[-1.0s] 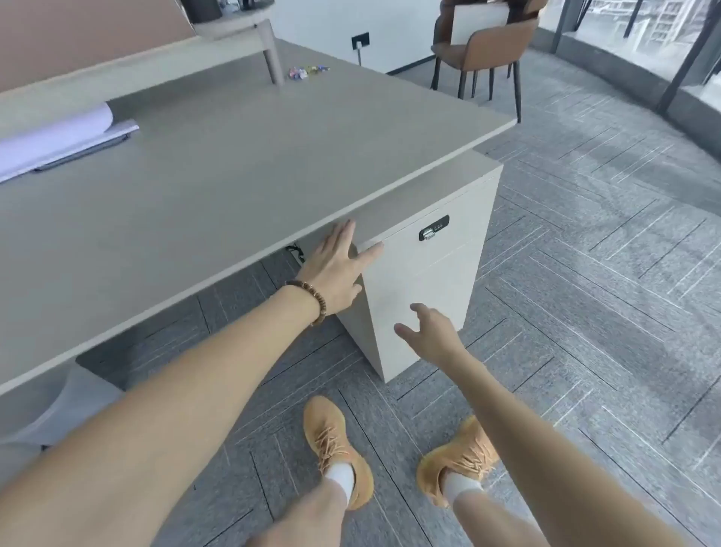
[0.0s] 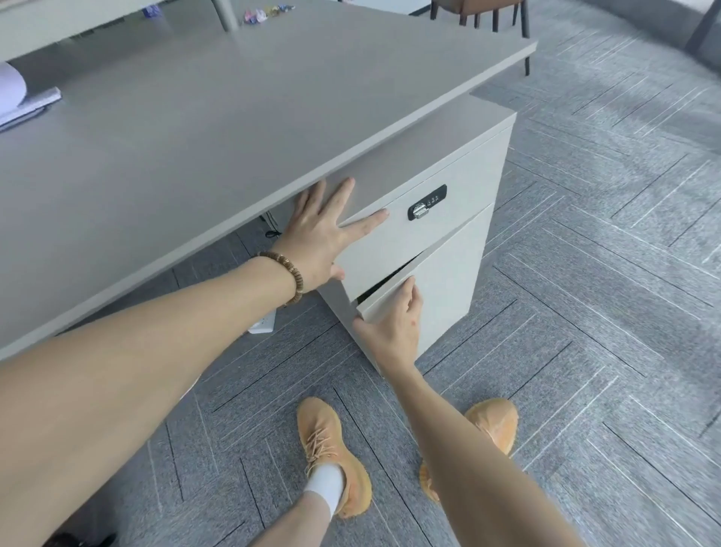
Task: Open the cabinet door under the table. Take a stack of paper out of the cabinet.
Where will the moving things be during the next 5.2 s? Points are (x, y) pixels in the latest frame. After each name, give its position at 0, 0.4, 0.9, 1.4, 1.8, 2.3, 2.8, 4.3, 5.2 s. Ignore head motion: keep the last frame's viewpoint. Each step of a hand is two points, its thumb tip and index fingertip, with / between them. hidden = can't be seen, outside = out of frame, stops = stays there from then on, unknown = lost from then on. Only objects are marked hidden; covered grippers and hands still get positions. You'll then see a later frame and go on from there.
light grey cabinet door: (434, 288) (483, 317) (557, 324) (571, 314) (569, 301) (615, 288) stops
stack of white paper: hidden (396, 304) (396, 304) (396, 304) (396, 304) (396, 304) (396, 304) (409, 323) (436, 335)
left hand: (341, 272)/(383, 206) (340, 277)/(385, 209) (355, 298)/(387, 216) (360, 297)/(385, 210) (371, 288)/(381, 206) (433, 328)/(417, 297) (410, 337)/(392, 330) (407, 350)/(392, 369) (428, 367)/(425, 358)
right hand: (349, 314)/(409, 275) (431, 368)/(466, 312) (605, 372)/(600, 335) (585, 324)/(647, 284) (582, 308)/(639, 267) (486, 303)/(495, 284) (439, 325)/(450, 313) (443, 328)/(449, 332) (484, 351)/(480, 350)

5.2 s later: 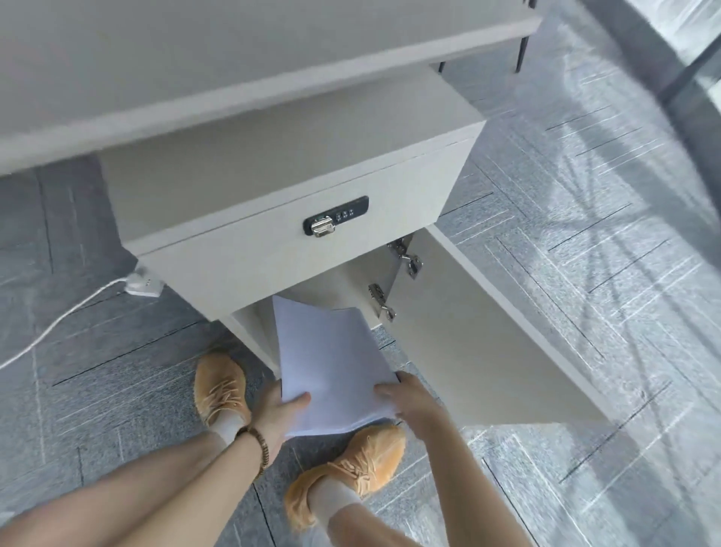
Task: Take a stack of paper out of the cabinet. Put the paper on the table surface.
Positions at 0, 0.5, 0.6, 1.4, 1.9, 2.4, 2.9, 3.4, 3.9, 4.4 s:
stack of white paper: (329, 367) (362, 492) (370, 532) hidden hidden outside outside outside outside outside
left hand: (313, 399)/(313, 386) outside/(315, 535) outside unknown
right hand: (379, 394)/(379, 385) (443, 496)/(431, 500) (477, 546)/(459, 523) unknown

